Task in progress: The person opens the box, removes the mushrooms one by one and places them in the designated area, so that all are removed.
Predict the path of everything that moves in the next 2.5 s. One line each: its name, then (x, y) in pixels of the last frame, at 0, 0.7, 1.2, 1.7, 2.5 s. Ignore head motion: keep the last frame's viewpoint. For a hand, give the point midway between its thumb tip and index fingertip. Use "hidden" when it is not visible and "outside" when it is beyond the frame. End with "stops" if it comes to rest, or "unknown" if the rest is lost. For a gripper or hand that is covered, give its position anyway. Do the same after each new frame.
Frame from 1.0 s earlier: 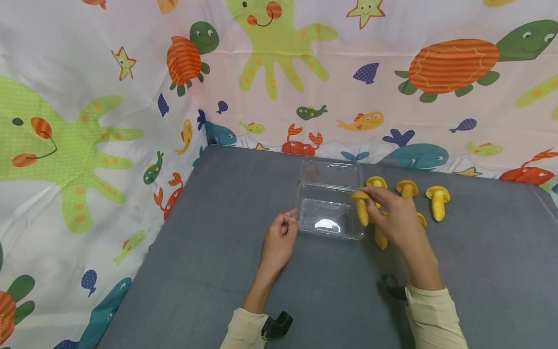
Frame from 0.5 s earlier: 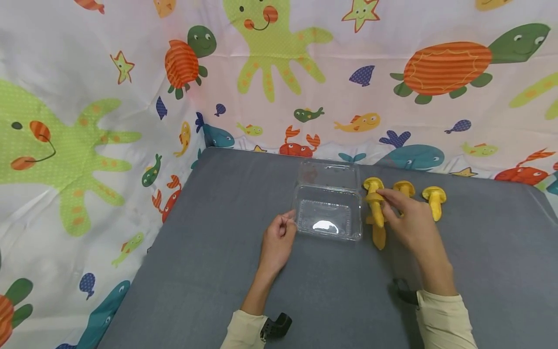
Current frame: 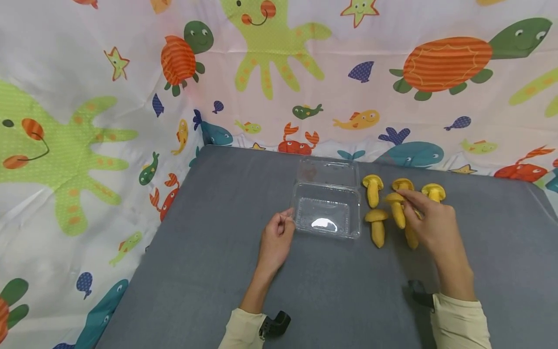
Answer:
yellow toy mushroom: (397, 208) (429, 217) (437, 222) (441, 228) (442, 235)
right hand: (402, 198) (436, 205) (443, 212) (447, 217) (445, 222)

